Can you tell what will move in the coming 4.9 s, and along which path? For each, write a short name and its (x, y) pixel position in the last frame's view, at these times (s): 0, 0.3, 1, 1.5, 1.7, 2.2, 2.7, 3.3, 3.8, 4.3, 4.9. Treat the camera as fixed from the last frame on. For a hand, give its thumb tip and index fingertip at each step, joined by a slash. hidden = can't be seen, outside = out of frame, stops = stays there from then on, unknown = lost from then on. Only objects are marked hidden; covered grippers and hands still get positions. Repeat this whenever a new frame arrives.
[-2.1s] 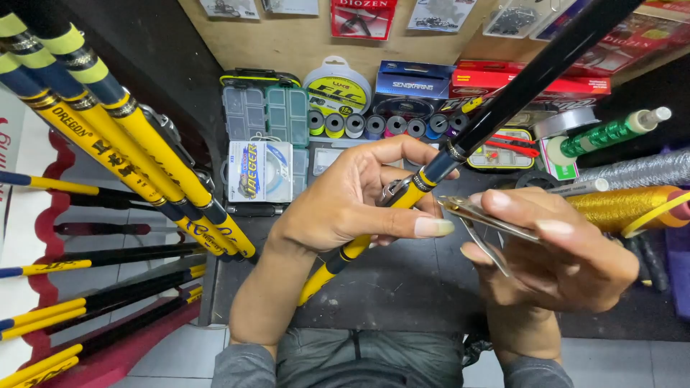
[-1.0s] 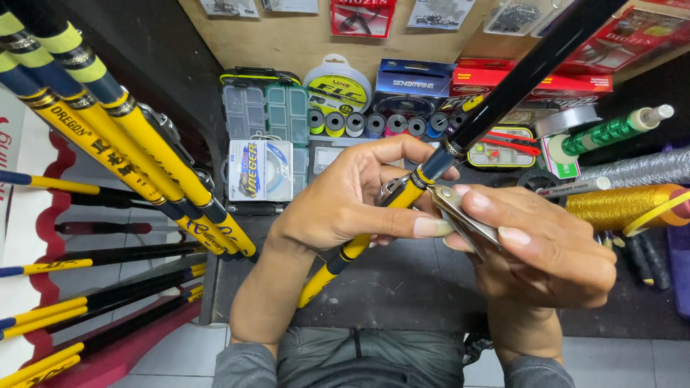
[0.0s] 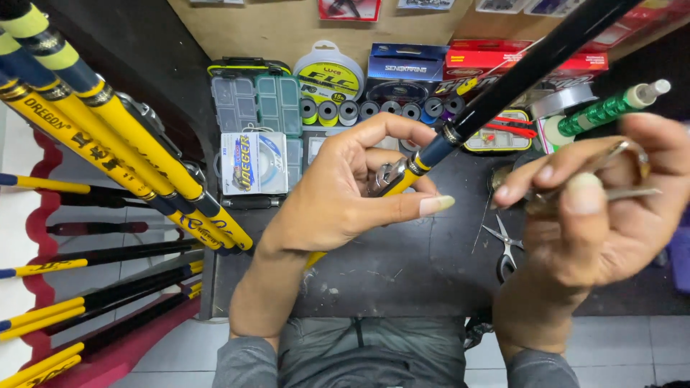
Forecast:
yellow and black telescopic fishing rod: (452, 135) (446, 129) (427, 112) (458, 128) (478, 132) (505, 127) (516, 134) (516, 129) (514, 135) (518, 139) (495, 114)
metal nail clipper: (604, 178) (472, 241) (432, 213) (473, 193) (501, 180) (682, 93) outside outside outside (591, 161) (510, 198)
left hand: (441, 203)/(435, 149) (431, 192)/(424, 136) (415, 161)/(401, 126) (401, 155)/(403, 159) (412, 155)/(420, 161) (461, 187)/(439, 147) (470, 184)/(459, 165) (472, 197)/(451, 160) (464, 181)/(461, 167) (449, 178)/(451, 174) (437, 167)/(440, 157)
right hand: (584, 182)/(635, 128) (439, 237)/(425, 205) (403, 210)/(404, 208) (449, 171)/(454, 156) (558, 131)/(521, 93) (657, 28)/(576, 54) (672, 32)/(602, 65) (677, 23)/(631, 54) (677, 30)/(629, 61) outside/(625, 62) (521, 189)/(509, 164)

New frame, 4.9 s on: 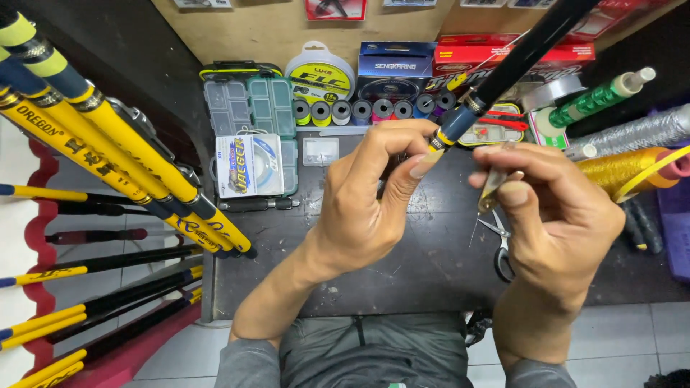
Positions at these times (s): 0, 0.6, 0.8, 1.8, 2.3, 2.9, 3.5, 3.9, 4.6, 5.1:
yellow and black telescopic fishing rod: (474, 106) (477, 105) (475, 105) (473, 104) (480, 111) (479, 133) (511, 164) (563, 124) (574, 126) (577, 126)
metal nail clipper: (493, 188) (487, 199) (476, 191) (465, 193) (484, 198) (448, 230) (448, 242) stops
left hand: (421, 160)/(424, 151) (422, 162)/(426, 155) (424, 165)/(426, 154) (422, 164)/(424, 152) (419, 164)/(418, 148) (409, 154)/(417, 99) (426, 223)/(449, 112) (486, 218)/(488, 207) (472, 215)/(493, 213) (477, 211)/(497, 182)
right hand: (505, 179)/(494, 155) (467, 230)/(551, 215) (449, 222)/(529, 214) (447, 214)/(512, 219) (457, 223)/(532, 217) (434, 239)/(449, 227) outside/(604, 67) outside/(657, 33) (519, 196)/(497, 144) (518, 190)/(497, 140)

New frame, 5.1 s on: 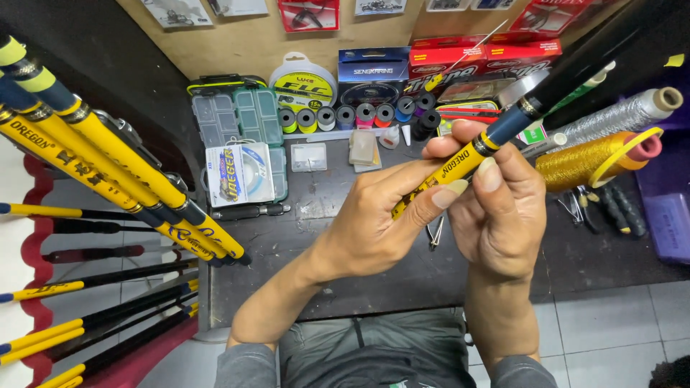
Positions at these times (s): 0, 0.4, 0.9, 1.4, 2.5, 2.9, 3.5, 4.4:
yellow and black telescopic fishing rod: (529, 108) (535, 108) (535, 103) (532, 99) (510, 92) (538, 135) (575, 188) (559, 212)
left hand: (446, 193)/(464, 166) (441, 190)/(461, 159) (445, 186)/(442, 147) (444, 178)/(426, 144) (410, 170)/(417, 146) (405, 196)/(423, 175) (428, 214)/(454, 185) (338, 239)/(334, 214)
right hand: (484, 172)/(464, 128) (485, 171)/(469, 119) (481, 164)/(467, 112) (477, 158)/(465, 109) (671, 45)/(590, 29) outside/(630, 65) outside/(682, 148) (666, 196)/(629, 196)

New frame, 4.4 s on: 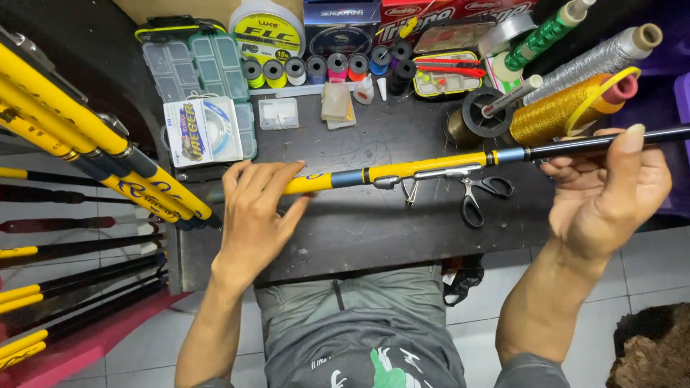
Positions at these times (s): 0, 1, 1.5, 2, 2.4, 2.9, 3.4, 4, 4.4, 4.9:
yellow and black telescopic fishing rod: (528, 154) (546, 164) (542, 159) (542, 155) (546, 156) (548, 157) (549, 153) (519, 176) (501, 171) (503, 167)
left hand: (307, 196)/(301, 169) (486, 189)/(459, 207) (479, 177)/(463, 200) (482, 174)/(456, 201) (480, 174)/(471, 197) (485, 173)/(463, 200) (464, 183)/(469, 157) (435, 189)/(444, 167) (431, 189)/(432, 173) (432, 186)/(435, 173)
right hand: (635, 132)/(600, 137) (681, 152)/(641, 138) (674, 146)/(638, 139) (670, 143)/(637, 134) (674, 144)/(637, 138) (678, 146)/(640, 137) (678, 149)/(642, 134) (506, 183)/(524, 177) (483, 181)/(507, 182) (481, 176)/(513, 180)

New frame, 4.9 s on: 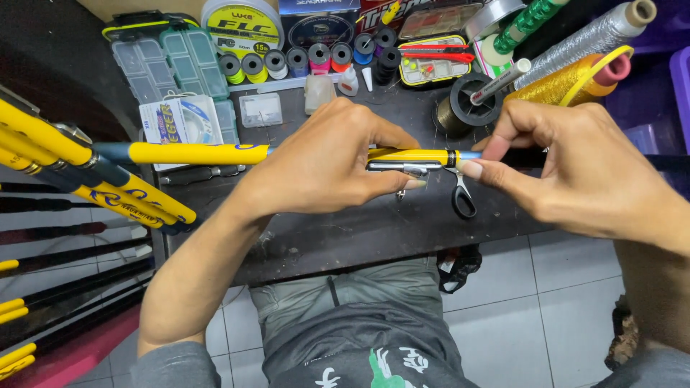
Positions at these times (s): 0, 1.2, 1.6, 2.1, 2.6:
yellow and black telescopic fishing rod: (489, 158) (515, 161) (556, 144) (517, 141) (504, 135)
left hand: (415, 182)/(419, 167) (432, 184)/(439, 157) (459, 163)/(469, 143) (369, 208)/(353, 157) (299, 226)/(274, 193)
right hand: (467, 169)/(501, 172) (512, 176)/(517, 132) (568, 154)/(560, 119) (543, 136)/(525, 111) (527, 131)/(517, 112)

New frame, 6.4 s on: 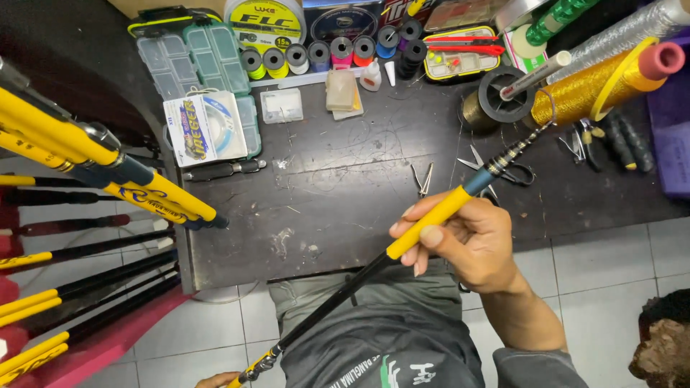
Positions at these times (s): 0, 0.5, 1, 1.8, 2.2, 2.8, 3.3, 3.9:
yellow and black telescopic fishing rod: (282, 345) (294, 337) (317, 326) (417, 202) (417, 184) (423, 168) stops
right hand: (426, 230)/(410, 217) (410, 230)/(403, 214) (544, 176)/(513, 151) (660, 116)/(660, 74) (610, 106)/(613, 63) (614, 88)/(601, 59) (605, 93)/(593, 62) (601, 104)/(592, 76)

